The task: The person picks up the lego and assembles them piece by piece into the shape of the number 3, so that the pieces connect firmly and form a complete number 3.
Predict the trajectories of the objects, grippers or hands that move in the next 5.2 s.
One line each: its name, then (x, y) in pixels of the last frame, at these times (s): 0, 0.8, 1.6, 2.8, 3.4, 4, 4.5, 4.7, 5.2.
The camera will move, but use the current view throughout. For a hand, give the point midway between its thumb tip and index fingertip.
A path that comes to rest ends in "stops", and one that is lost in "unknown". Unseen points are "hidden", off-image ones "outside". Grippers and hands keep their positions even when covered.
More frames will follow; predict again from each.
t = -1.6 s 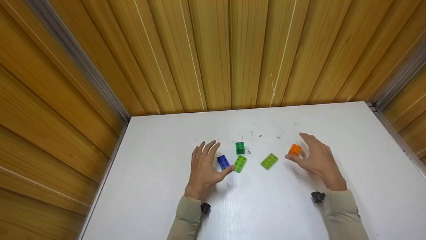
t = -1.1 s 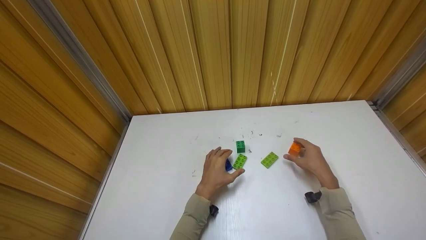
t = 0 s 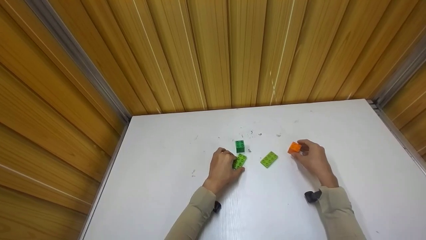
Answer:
lime green flat lego plate: (240, 161) (245, 165) (249, 171) (249, 177) (250, 176) (249, 177) stops
orange square lego brick: (294, 148) (293, 146) (279, 148) (262, 160) (259, 163) (255, 167) (254, 170) stops
left hand: (244, 165) (247, 167) (251, 174) (251, 179) stops
right hand: (299, 150) (296, 147) (282, 150) (264, 163) (261, 167) (257, 171) (255, 174) stops

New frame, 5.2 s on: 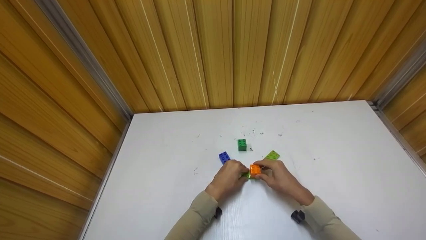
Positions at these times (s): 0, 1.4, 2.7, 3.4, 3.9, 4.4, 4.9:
left hand: (252, 177) (253, 177) (253, 176) (246, 169) (236, 166) stops

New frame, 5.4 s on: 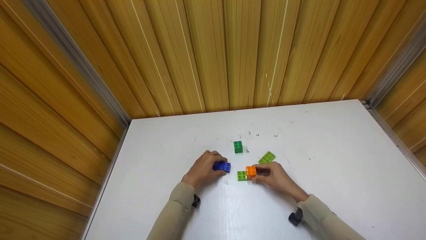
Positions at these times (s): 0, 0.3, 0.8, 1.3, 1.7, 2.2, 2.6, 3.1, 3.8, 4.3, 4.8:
blue rectangular lego piece: (222, 167) (222, 167) (222, 166) (221, 166) (222, 165) (225, 165) (228, 165) (235, 164) (241, 164) (243, 165) (245, 166)
left hand: (231, 169) (231, 169) (231, 170) (231, 169) (232, 168) (235, 168) (239, 168) (245, 168) (251, 167) (253, 168) (255, 169)

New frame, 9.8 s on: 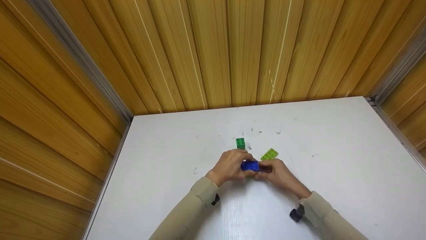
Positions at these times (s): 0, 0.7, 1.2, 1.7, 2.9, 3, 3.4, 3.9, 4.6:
left hand: (259, 170) (258, 169) (259, 169) (256, 161) (241, 146) (241, 145) (241, 146) (244, 145) (245, 144)

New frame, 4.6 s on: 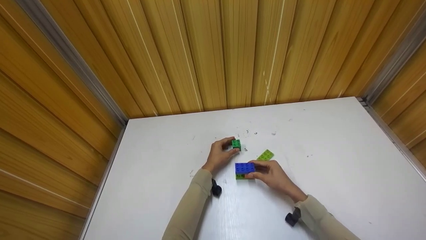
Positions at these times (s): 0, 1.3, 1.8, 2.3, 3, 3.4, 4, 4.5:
dark green square lego brick: (236, 145) (233, 146) (233, 148) (236, 149) (241, 151) (243, 153) (245, 154) (246, 155)
left hand: (240, 145) (239, 147) (239, 149) (242, 150) (247, 154) (248, 156) (250, 156) (251, 158)

